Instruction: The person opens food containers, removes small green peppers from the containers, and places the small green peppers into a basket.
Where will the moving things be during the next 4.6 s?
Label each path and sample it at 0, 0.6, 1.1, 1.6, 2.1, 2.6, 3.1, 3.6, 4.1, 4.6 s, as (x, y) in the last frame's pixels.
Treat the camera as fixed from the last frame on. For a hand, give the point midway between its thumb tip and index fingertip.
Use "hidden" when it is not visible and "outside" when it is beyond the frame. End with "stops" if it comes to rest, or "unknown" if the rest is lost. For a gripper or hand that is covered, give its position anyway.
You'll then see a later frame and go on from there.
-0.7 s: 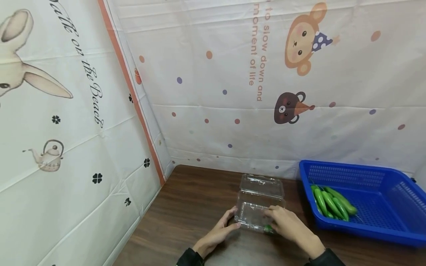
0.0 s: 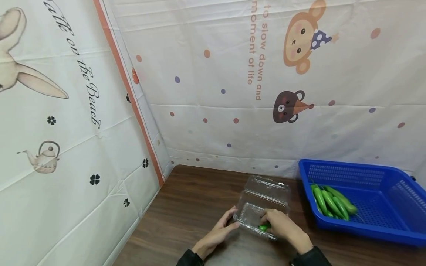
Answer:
small green pepper: (266, 228) (260, 219) (260, 212) (263, 205) (263, 193) (270, 187) (280, 179) (286, 176) (302, 173) (311, 174)
right hand: (265, 233) (257, 224) (258, 213) (260, 207) (261, 196) (269, 189) (280, 181) (285, 178) (302, 176) (312, 176)

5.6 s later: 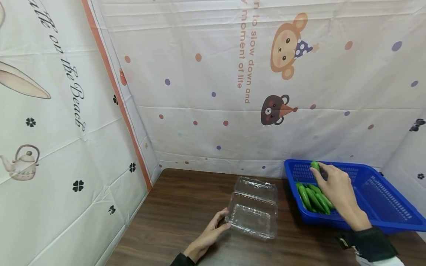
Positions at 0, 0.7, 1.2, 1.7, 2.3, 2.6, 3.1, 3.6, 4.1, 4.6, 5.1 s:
small green pepper: (317, 167) (320, 170) (321, 170) (316, 175) (310, 190) (311, 192) (309, 193) (311, 193) hidden hidden hidden
right hand: (319, 168) (322, 169) (323, 170) (318, 176) (312, 191) (314, 193) (312, 195) (312, 191) (294, 182) (279, 193) unknown

